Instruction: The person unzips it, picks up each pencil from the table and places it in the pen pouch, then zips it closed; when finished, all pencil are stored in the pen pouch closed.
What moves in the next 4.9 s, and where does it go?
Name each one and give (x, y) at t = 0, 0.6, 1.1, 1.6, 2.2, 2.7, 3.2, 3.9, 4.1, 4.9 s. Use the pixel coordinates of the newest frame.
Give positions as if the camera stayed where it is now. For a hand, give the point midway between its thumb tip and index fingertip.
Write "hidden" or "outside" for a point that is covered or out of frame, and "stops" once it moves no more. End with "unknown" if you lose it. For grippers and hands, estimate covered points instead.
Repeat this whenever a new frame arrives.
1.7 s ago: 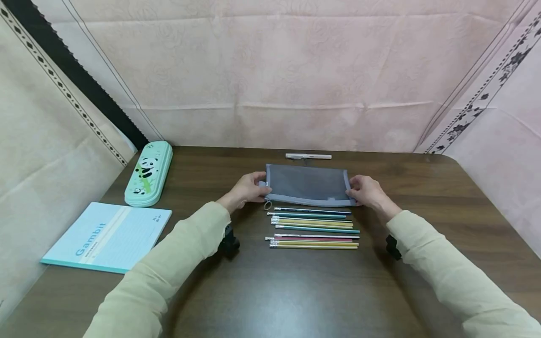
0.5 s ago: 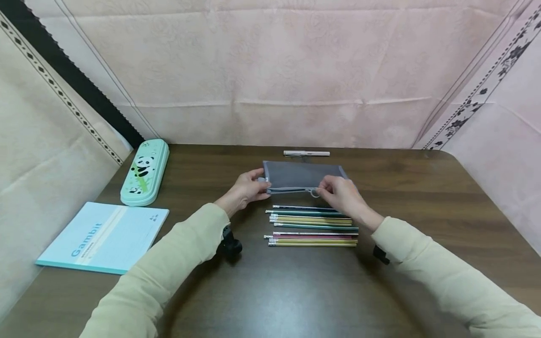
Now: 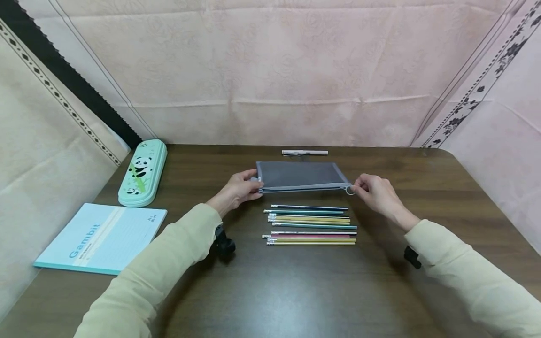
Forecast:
gray mesh pen pouch: (302, 177) (303, 176) (308, 183) (314, 182) (317, 185) (337, 195) (364, 199) (366, 199) (362, 201) (362, 202)
dark blue pencil: (310, 207) (310, 207) (310, 207) (310, 207) (310, 207) (310, 207) (310, 207) (310, 184) (330, 193) hidden
left hand: (258, 177) (258, 176) (265, 177) (276, 178) (309, 195) (324, 198) (300, 201) (301, 194) (325, 196) (323, 197)
right hand: (352, 189) (363, 192) (349, 183) (351, 185) unknown

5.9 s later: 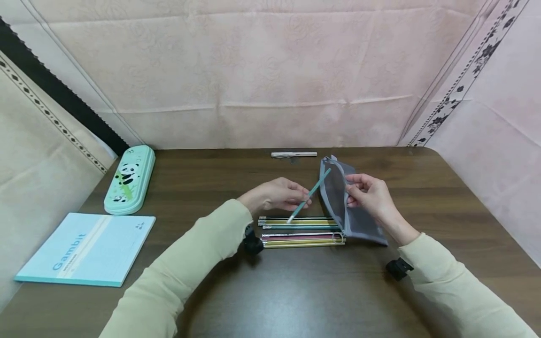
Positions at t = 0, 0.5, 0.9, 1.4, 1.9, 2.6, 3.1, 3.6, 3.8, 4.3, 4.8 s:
teal pencil: (309, 195) (327, 196) (336, 196) hidden hidden hidden hidden hidden hidden hidden hidden
black pencil: (298, 218) (298, 218) (298, 218) (298, 218) (290, 205) (325, 192) (338, 194) hidden hidden hidden hidden
yellow pencil: (299, 221) (299, 221) (299, 221) (299, 221) (299, 221) (299, 221) (299, 221) (299, 221) (299, 221) (290, 210) (312, 197)
left hand: (306, 197) (326, 193) (331, 193) (290, 214) (277, 208) (323, 193) (335, 194) (294, 212) (287, 218) (277, 212) (309, 201)

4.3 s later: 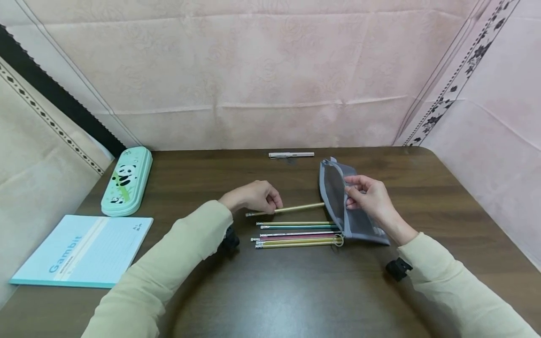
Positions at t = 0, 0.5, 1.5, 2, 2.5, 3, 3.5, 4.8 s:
yellow pencil: (287, 209) (309, 197) hidden hidden hidden hidden hidden hidden
yellow pencil: (297, 223) (297, 223) (297, 223) (297, 223) (285, 209) (312, 201) (331, 198) hidden
teal pencil: (302, 227) (302, 227) (302, 227) (302, 227) (302, 227) (302, 227) (302, 227) (291, 221)
left hand: (274, 211) (306, 200) (323, 198) (286, 221) (273, 213) (310, 204) (328, 198) (275, 222)

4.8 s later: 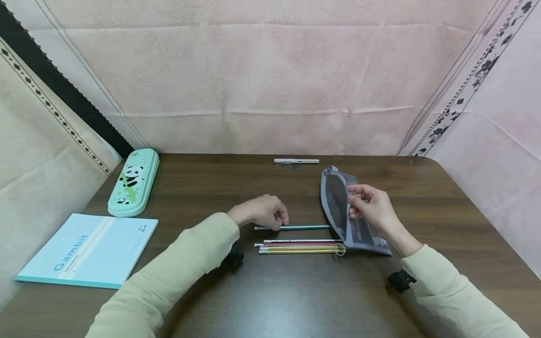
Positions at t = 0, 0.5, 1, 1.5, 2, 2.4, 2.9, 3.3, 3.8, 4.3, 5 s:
teal pencil: (295, 227) (287, 209) (326, 204) hidden hidden hidden hidden hidden hidden hidden hidden
black pencil: (305, 240) (305, 240) (305, 240) (305, 240) (305, 240) (301, 236) (280, 212) (324, 204) hidden hidden hidden
pink pencil: (298, 244) (298, 244) (298, 244) (298, 244) (298, 244) (298, 244) (298, 244) (298, 244) (298, 244) (298, 244) (278, 227)
left hand: (279, 227) (276, 213) (323, 208) (339, 208) (304, 233) (288, 237) (272, 218) (321, 207) (338, 206) (307, 237) (279, 227)

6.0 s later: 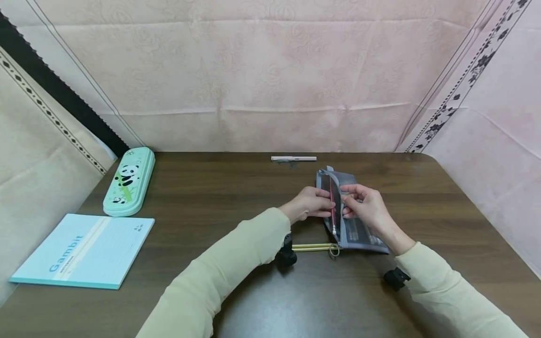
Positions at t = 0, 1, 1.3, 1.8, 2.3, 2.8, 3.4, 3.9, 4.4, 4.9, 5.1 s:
yellow pencil: (301, 245) (301, 245) (297, 243) (280, 221) (326, 207) (337, 204) hidden hidden hidden hidden hidden
yellow pencil: (301, 250) (301, 250) (301, 250) (301, 250) (301, 250) (301, 250) (301, 250) (287, 250) (299, 210) (331, 207) (334, 208)
left hand: (332, 201) (295, 242) (291, 242) (275, 224) (325, 206) (336, 204) (308, 236) (284, 249) (301, 208) (330, 203) (332, 203)

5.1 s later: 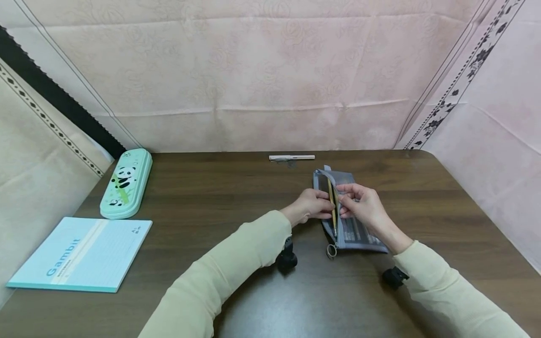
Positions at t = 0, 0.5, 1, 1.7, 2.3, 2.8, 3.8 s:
gray mesh pen pouch: (346, 210) (347, 212) (337, 220) (327, 219) (305, 204) (297, 197) (297, 197)
yellow pencil: (333, 207) (337, 208) (334, 225) hidden hidden hidden hidden
left hand: (331, 202) (312, 193) (292, 187) (282, 202) (262, 198) (255, 190) (339, 229)
right hand: (335, 192) (336, 194) (330, 212) (352, 221) (350, 211) (339, 208) (339, 207)

